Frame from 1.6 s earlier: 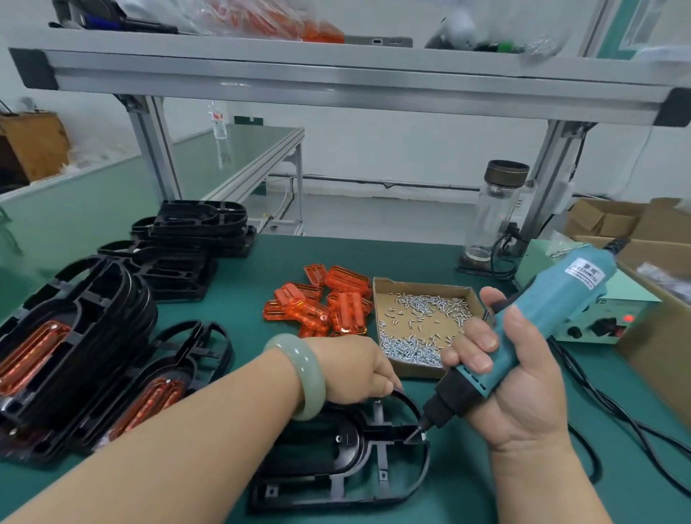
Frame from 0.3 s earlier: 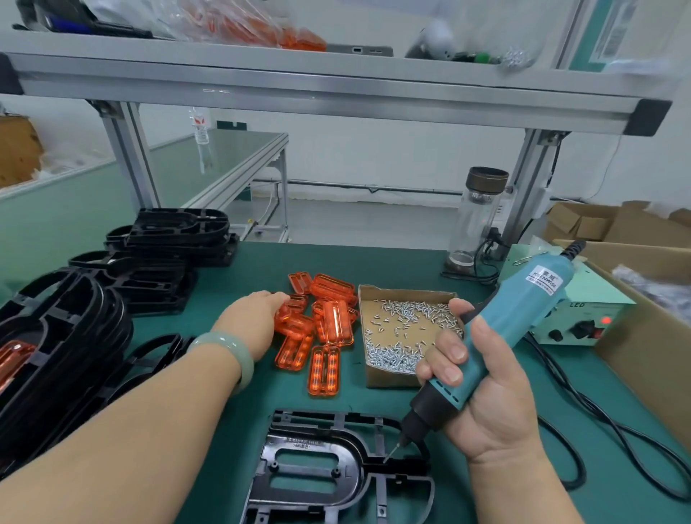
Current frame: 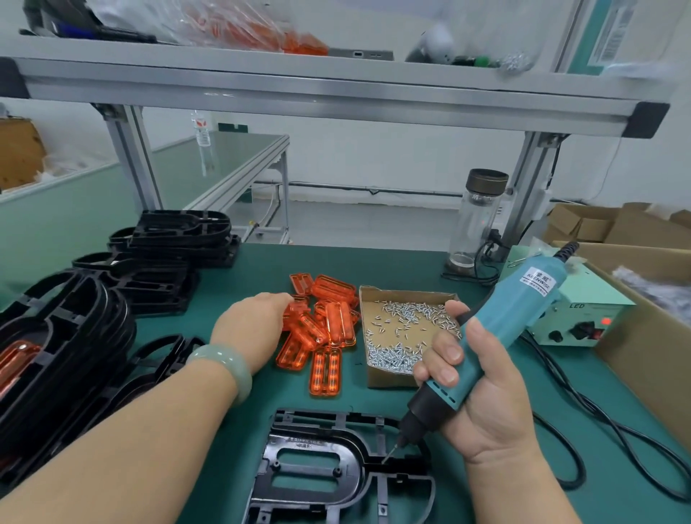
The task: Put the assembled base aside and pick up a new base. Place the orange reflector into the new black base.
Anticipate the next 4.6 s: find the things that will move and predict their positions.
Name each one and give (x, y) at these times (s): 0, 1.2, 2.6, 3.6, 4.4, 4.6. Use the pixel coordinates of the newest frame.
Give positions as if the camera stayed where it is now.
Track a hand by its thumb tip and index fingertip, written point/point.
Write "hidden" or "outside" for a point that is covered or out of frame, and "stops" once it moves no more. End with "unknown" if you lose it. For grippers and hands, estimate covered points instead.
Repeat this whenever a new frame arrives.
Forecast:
orange reflector: (294, 309) (340, 342) (312, 473) (328, 456) (334, 460) (334, 460)
left hand: (275, 308)/(290, 301) (327, 337)/(344, 347) (328, 433)/(336, 425) (340, 406)/(347, 402) (400, 340)/(397, 339) (400, 323)/(406, 334)
right hand: (463, 321)/(447, 306) (464, 319)/(448, 306) (461, 320)/(445, 308) (479, 315)/(461, 303) stops

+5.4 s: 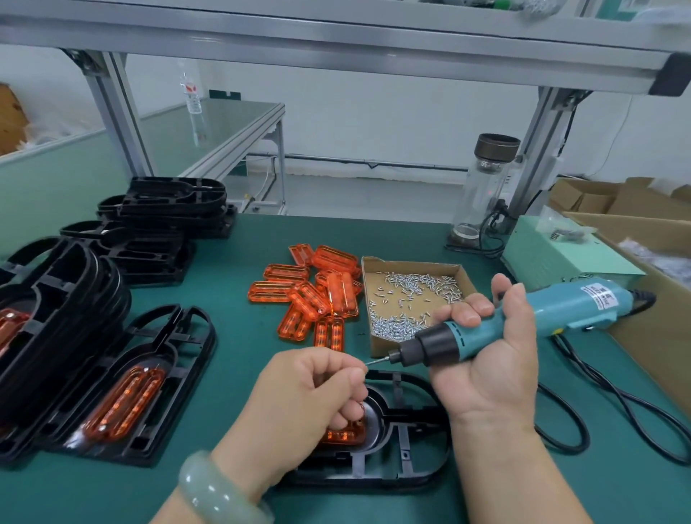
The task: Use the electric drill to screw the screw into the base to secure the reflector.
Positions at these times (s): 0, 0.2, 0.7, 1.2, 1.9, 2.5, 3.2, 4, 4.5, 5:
teal electric screwdriver: (518, 318) (517, 321) (514, 320) (523, 314) (487, 295) (462, 281) (459, 274) (529, 290) (537, 294) (531, 297)
small silver screw: (367, 364) (369, 364) (365, 367) (370, 380) (366, 424) (364, 431) hidden hidden hidden hidden
left hand: (354, 371)/(366, 377) (358, 364)/(370, 374) (359, 361)/(364, 385) (340, 405)/(347, 405) (358, 412)/(367, 405) (359, 413)/(368, 404) (360, 412)/(365, 404) (352, 404)/(361, 409) (388, 303)/(397, 301) (397, 316)/(395, 326)
right hand: (512, 282)/(498, 277) (506, 281)/(494, 278) (496, 286)/(490, 279) (497, 280)/(493, 278) (436, 288)/(434, 278) (399, 296)/(399, 276) (382, 309)/(394, 291) (473, 281)/(473, 266) (482, 278)/(484, 270) (486, 282)/(477, 268)

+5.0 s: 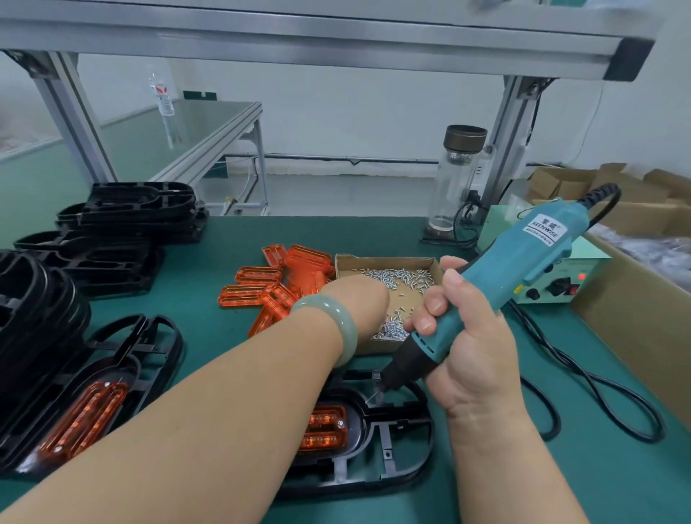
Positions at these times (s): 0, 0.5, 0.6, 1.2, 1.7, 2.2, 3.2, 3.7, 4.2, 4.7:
teal electric screwdriver: (490, 286) (486, 288) (487, 288) (485, 292) (474, 300) (473, 310) (474, 313) (474, 308) (481, 310) (487, 313)
left hand: (370, 312)/(368, 322) (385, 303)/(388, 307) (386, 300)/(385, 309) (332, 273)/(317, 270) (272, 345)/(272, 331) (297, 355)/(310, 357) (326, 358)/(329, 387) (323, 359)/(324, 399) (325, 380)/(339, 369) (327, 374)/(345, 363)
right hand: (446, 274)/(438, 260) (439, 270)/(437, 260) (445, 275)/(439, 260) (446, 275)/(442, 262) (448, 274)/(441, 267) (474, 273)/(454, 271) (465, 275)/(452, 271) (450, 277)/(445, 268) (472, 277)/(461, 269) (483, 273)/(472, 272)

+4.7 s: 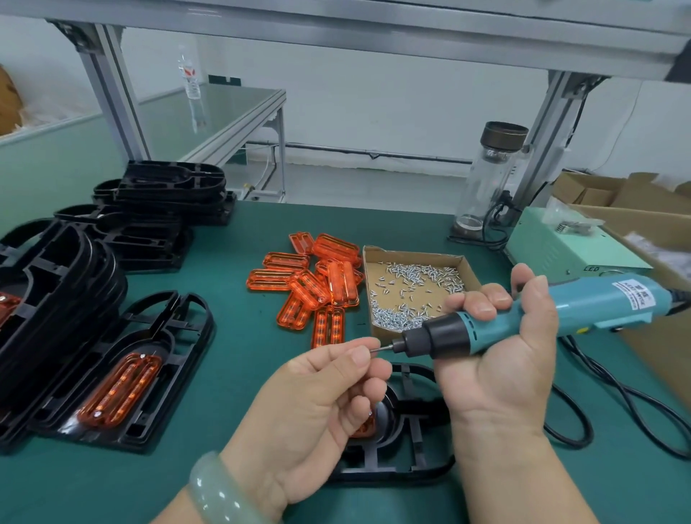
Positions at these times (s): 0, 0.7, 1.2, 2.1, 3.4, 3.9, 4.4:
teal electric screwdriver: (534, 314) (530, 312) (521, 306) (443, 269) (409, 263) (424, 278) (503, 283)
black plastic base: (370, 423) (370, 423) (374, 422) (379, 427) (380, 429) stops
orange reflector: (362, 426) (362, 426) (341, 416) (352, 424) stops
small silver screw: (374, 350) (365, 355) (358, 374) (323, 414) hidden hidden hidden
left hand: (368, 362)/(386, 353) (369, 364)/(382, 357) (322, 426)/(326, 390) (344, 434)/(342, 393) (347, 431)/(319, 415) (348, 428)/(342, 392) (348, 410)/(348, 376)
right hand: (533, 273)/(521, 272) (520, 275)/(511, 269) (500, 270)/(489, 270) (387, 270)/(383, 265) (330, 312)/(334, 283) (354, 299)/(355, 267) (449, 275)/(446, 259)

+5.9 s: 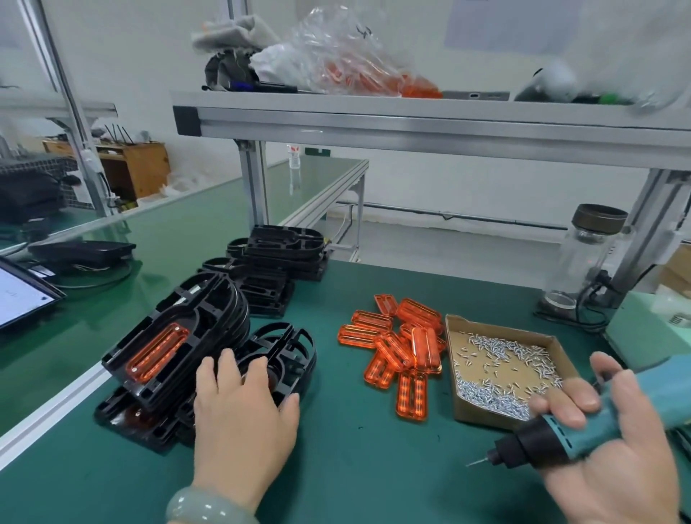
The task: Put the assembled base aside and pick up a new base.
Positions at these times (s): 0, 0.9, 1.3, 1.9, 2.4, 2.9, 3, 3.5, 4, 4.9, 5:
teal electric screwdriver: (615, 416) hidden hidden hidden (620, 395) (663, 392) (660, 396) (639, 398) (625, 395) (600, 398) (599, 398)
black plastic base: (248, 281) (248, 281) (270, 268) (308, 244) (346, 221) (410, 384) (429, 429) (446, 480) (444, 491) stops
orange reflector: (412, 395) (412, 395) (412, 395) (412, 395) (412, 395) (412, 395) (412, 395) (412, 395) (412, 395) (414, 395) (411, 381)

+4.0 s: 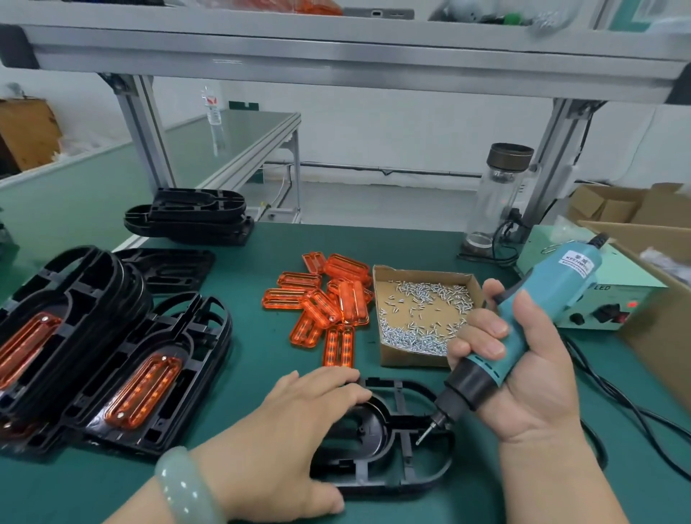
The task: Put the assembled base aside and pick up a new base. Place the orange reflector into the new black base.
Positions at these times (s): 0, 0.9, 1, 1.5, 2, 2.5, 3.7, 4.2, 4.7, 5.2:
teal electric screwdriver: (521, 321) (500, 327) stops
orange reflector: (339, 347) (344, 351) (341, 337) (335, 342) (328, 349) (330, 412) (334, 434) (334, 426) (334, 427) (339, 429)
left hand: (358, 499)/(384, 379) (354, 334)/(313, 329) (345, 331)/(314, 318) (340, 349)/(329, 345) (320, 335)/(314, 331) (320, 405)/(307, 393) (329, 421)/(315, 430) (317, 405)/(317, 421) (325, 402)/(321, 412) (352, 414)/(366, 408)
right hand: (513, 293)/(494, 285) (489, 296)/(467, 287) (489, 297)/(466, 288) (486, 297)/(465, 288) (483, 297)/(462, 288) (493, 295)/(470, 287) stops

